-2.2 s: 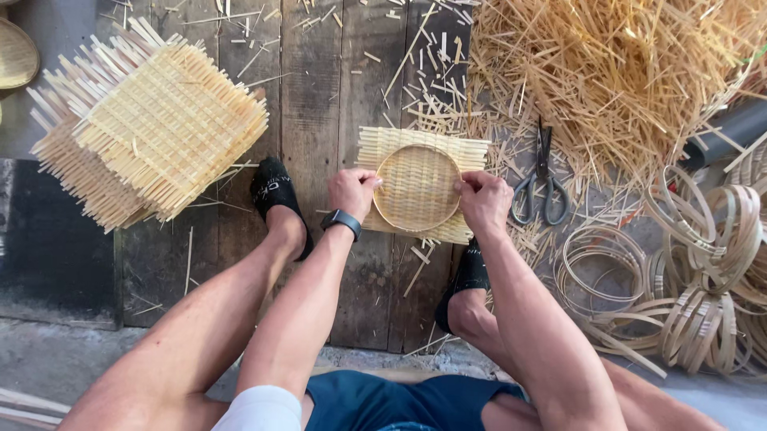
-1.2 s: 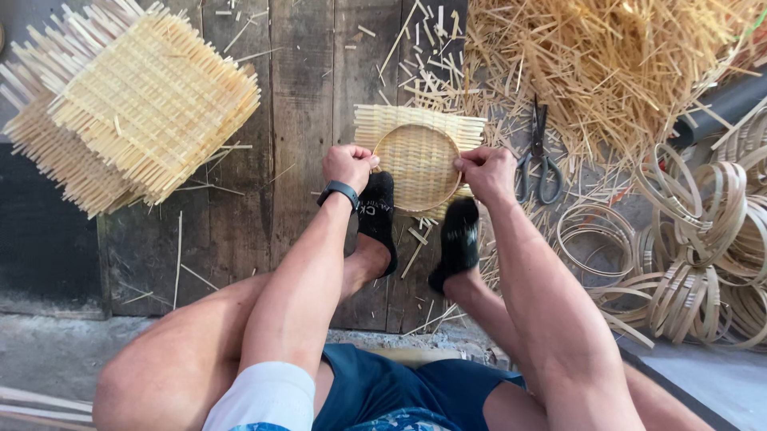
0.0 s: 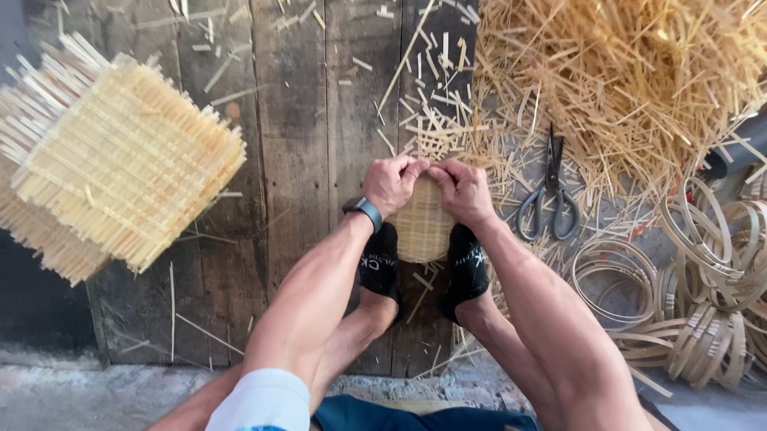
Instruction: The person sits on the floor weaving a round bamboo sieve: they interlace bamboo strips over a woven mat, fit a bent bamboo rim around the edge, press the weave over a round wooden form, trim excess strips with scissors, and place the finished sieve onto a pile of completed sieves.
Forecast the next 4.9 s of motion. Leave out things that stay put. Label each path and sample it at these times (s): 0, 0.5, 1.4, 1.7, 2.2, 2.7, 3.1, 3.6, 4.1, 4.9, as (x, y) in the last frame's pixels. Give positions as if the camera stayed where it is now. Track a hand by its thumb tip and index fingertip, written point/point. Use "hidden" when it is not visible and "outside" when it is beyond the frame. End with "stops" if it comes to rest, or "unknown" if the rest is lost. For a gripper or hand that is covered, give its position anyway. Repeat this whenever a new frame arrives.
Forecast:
large metal scissors: (551, 186) (551, 186) (547, 234) (521, 247) (501, 240) (501, 216) (500, 210) (492, 207) (474, 200) (475, 201)
left hand: (428, 158)/(420, 163) (432, 190)/(423, 162) (440, 238)/(438, 186) (434, 248)/(417, 183) (436, 233)/(401, 181) (441, 242)/(424, 188) (426, 247)/(435, 191) (435, 236)/(411, 188) (424, 243)/(428, 193) (434, 243)/(411, 197)
right hand: (429, 163)/(430, 159) (548, 183)/(552, 164) (527, 246)/(539, 237) (486, 257)/(484, 257) (478, 254)/(492, 255) (504, 227)/(522, 219) (500, 219)/(524, 207) (494, 224)/(521, 205) (487, 212)/(509, 196) (480, 217)/(506, 190)

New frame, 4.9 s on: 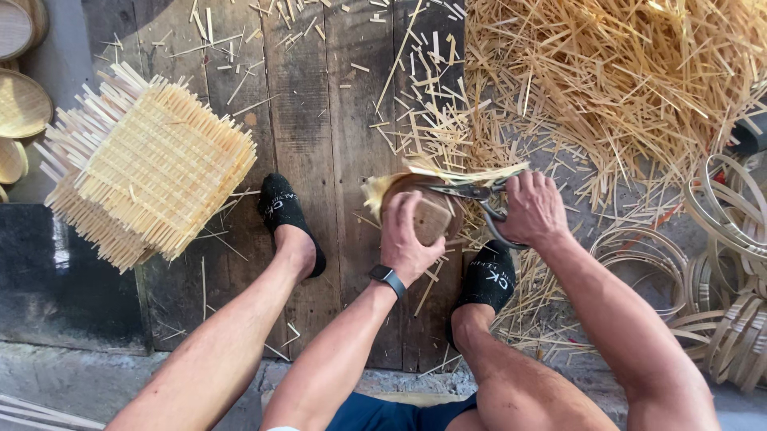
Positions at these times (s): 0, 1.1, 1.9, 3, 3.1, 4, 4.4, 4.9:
woven bamboo mat: (417, 204) (419, 203) hidden hidden hidden hidden hidden (441, 192)
bamboo rim hoop: hidden (417, 210) (417, 217) (426, 232) (428, 233) (427, 231) (429, 206) (433, 204)
round wooden form: (423, 212) (417, 212) (416, 219) (428, 237) (428, 237) (426, 234) (428, 207) (436, 213)
large metal scissors: (483, 194) (491, 195) (486, 195) (563, 166) stops
left hand: (442, 237)/(414, 190) (431, 235)/(403, 183) (404, 244)/(435, 203) (416, 190)/(411, 190) (421, 195)/(414, 192) (393, 224)/(391, 223) (417, 244)/(422, 242) (410, 243)/(402, 218)
right hand: (492, 211)/(518, 183) (507, 205)/(520, 192) (502, 201)/(520, 197) (460, 218)/(465, 214) (457, 214)/(462, 218) (461, 227)/(463, 230) (453, 232)/(448, 235) (455, 225)/(469, 203)

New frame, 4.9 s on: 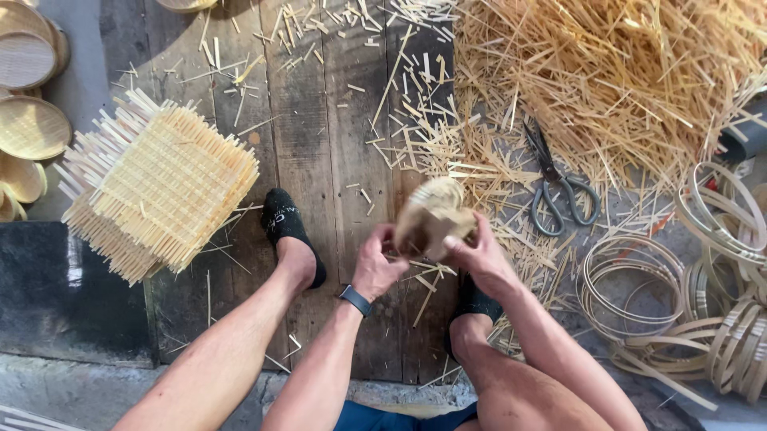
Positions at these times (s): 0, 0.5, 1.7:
woven bamboo mat: (436, 204) (405, 220) hidden
bamboo rim hoop: (429, 215) (405, 220) hidden
round wooden form: (431, 224) (463, 235) (408, 200)
left hand: (408, 254)/(400, 230) (385, 185)/(385, 191) (302, 178)/(286, 148)
right hand: (450, 235)/(465, 214) (485, 242)/(470, 239) (450, 212)/(443, 220)

